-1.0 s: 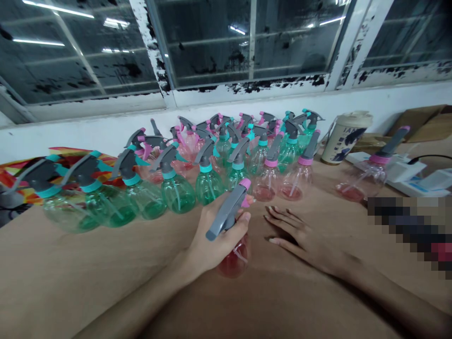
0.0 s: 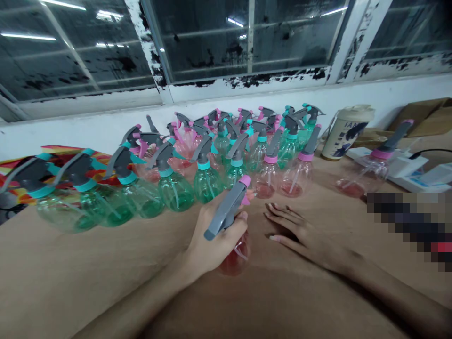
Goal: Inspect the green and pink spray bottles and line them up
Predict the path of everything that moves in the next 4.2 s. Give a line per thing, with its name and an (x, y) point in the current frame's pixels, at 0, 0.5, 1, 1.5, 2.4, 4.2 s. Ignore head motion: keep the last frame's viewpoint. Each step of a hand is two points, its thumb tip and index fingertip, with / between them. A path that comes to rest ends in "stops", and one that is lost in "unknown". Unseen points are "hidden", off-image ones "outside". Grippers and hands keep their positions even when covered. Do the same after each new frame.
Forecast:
pink spray bottle with grey trigger head: (233, 236) (232, 237) (232, 236) (233, 237) (233, 233) (331, 174)
pink spray bottle with grey trigger head: (367, 171) (367, 171) (367, 171) (367, 171) (367, 171) (375, 165)
left hand: (241, 213)/(243, 213) (244, 211)/(248, 209) (242, 212)/(243, 213) (245, 210)/(245, 212) (250, 208)/(248, 194) (240, 220)/(240, 209)
right hand: (275, 239)/(265, 213) (275, 239)/(266, 214) (275, 239)/(265, 213) (275, 239)/(266, 213) (273, 243)/(263, 213) (334, 177)/(343, 168)

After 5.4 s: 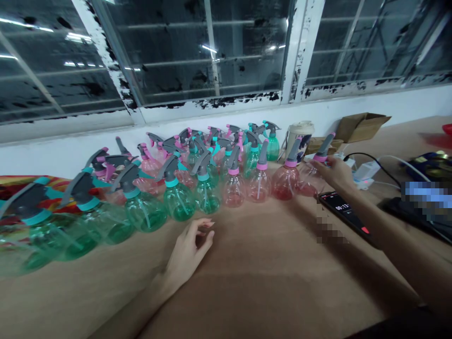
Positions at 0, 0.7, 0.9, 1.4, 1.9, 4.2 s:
pink spray bottle with grey trigger head: (311, 174) (298, 211) (235, 254) outside (99, 320) (134, 257)
left hand: (209, 233)/(210, 225) (213, 234)/(211, 226) (200, 246)/(199, 227) (159, 274)/(152, 229) (154, 257)/(160, 229) (175, 235)/(185, 221)
right hand: (310, 159)/(313, 163) (288, 196)/(290, 184) (224, 235)/(232, 216) (147, 290)/(144, 275) (192, 282)/(190, 240) (222, 259)/(213, 236)

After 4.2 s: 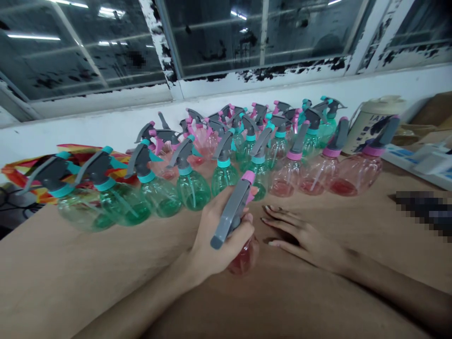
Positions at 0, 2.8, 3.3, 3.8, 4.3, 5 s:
pink spray bottle with grey trigger head: (240, 238) hidden hidden (234, 231) (291, 236) (420, 161)
right hand: (274, 245)/(262, 220) (274, 243)/(262, 221) (274, 243)/(262, 220) (272, 248)/(260, 219) (292, 280)/(285, 223) (435, 164)/(429, 148)

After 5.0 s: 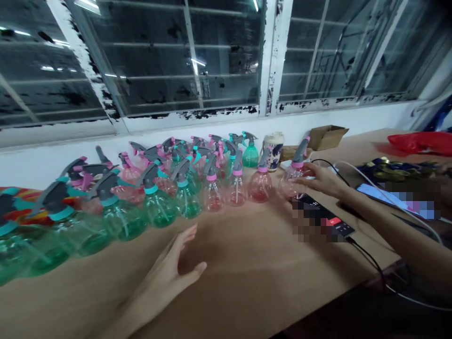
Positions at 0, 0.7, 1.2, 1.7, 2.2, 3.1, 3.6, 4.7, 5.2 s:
pink spray bottle with grey trigger head: (293, 178) (283, 178) (276, 185) stops
green spray bottle with grey trigger head: (14, 252) (14, 252) (14, 252) (14, 252) (60, 262) (151, 281) (178, 258) (175, 262) (174, 263)
left hand: (201, 260)/(197, 227) (201, 247)/(200, 223) (117, 283)/(117, 254) outside unknown
right hand: (293, 180)/(294, 169) (283, 179)/(279, 169) (248, 204)/(249, 185) outside outside outside/(122, 276) (156, 304)/(152, 247) (207, 258)/(201, 234) (208, 256)/(200, 233)

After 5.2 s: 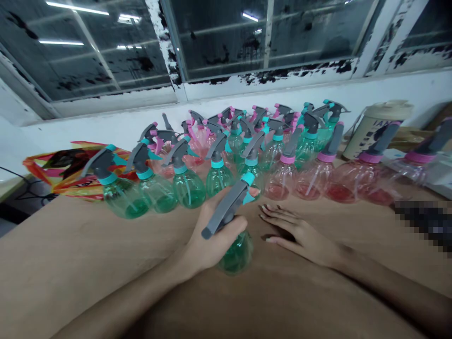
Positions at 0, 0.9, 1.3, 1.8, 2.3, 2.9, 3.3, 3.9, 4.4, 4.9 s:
green spray bottle with grey trigger head: (234, 238) (236, 231) (235, 228) (234, 229) (236, 228) (235, 229) (233, 229) stops
left hand: (242, 218)/(253, 209) (241, 208)/(249, 196) (242, 207)/(248, 197) (241, 205)/(246, 199) (242, 206)/(249, 195) (243, 206)/(248, 197) (241, 207)/(249, 199) (240, 208)/(244, 203) (237, 206)/(235, 203) (238, 205)/(239, 204)

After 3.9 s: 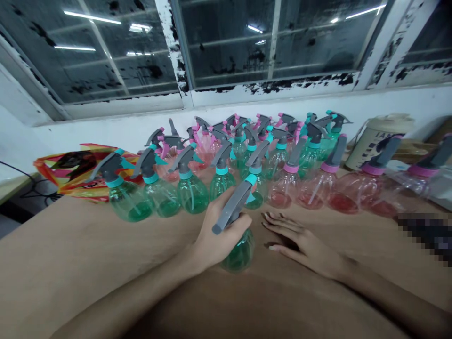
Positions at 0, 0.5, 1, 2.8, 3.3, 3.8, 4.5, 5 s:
green spray bottle with grey trigger head: (237, 236) (234, 235) (235, 236) hidden (98, 206) (98, 200) stops
green spray bottle with grey trigger head: (127, 197) (127, 197) (127, 197) (127, 197) (127, 197) (127, 197) (109, 230) (136, 278)

